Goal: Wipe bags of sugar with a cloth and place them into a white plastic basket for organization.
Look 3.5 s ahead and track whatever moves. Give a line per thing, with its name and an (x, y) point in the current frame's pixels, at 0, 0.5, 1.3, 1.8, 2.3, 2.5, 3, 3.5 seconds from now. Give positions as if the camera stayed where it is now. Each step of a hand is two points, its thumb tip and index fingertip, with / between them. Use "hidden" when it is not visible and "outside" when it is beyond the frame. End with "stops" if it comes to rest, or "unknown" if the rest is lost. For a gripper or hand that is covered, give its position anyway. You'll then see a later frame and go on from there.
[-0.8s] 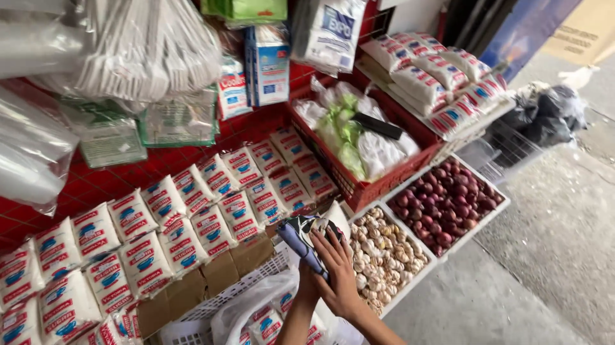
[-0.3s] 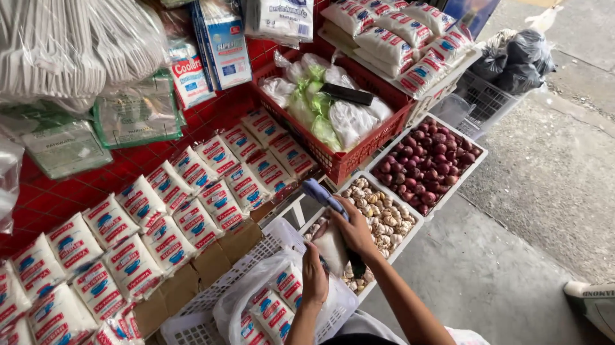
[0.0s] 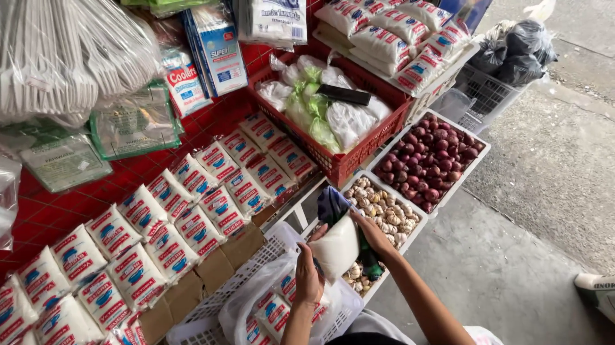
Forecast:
white Victoria sugar bag: (335, 248) (338, 241) (314, 220) (320, 222) (304, 231) (313, 259) (286, 280) (260, 312)
blue patterned cloth: (340, 211) (356, 217) (337, 257) (316, 252) (281, 255) (289, 233) (276, 231) (250, 249)
left hand: (298, 241)/(324, 226) (314, 247)/(310, 239) (281, 215)/(319, 196) (292, 219)/(330, 205) (304, 241)/(315, 223) (292, 247)/(310, 229) (262, 279)/(278, 260) (246, 319)/(252, 295)
right hand: (354, 213)/(351, 226) (352, 247)/(355, 234) (355, 271)/(342, 261) (340, 276)/(323, 246) (311, 273)/(282, 247) (309, 248)/(289, 222) (287, 241)/(279, 228) (257, 259)/(239, 250)

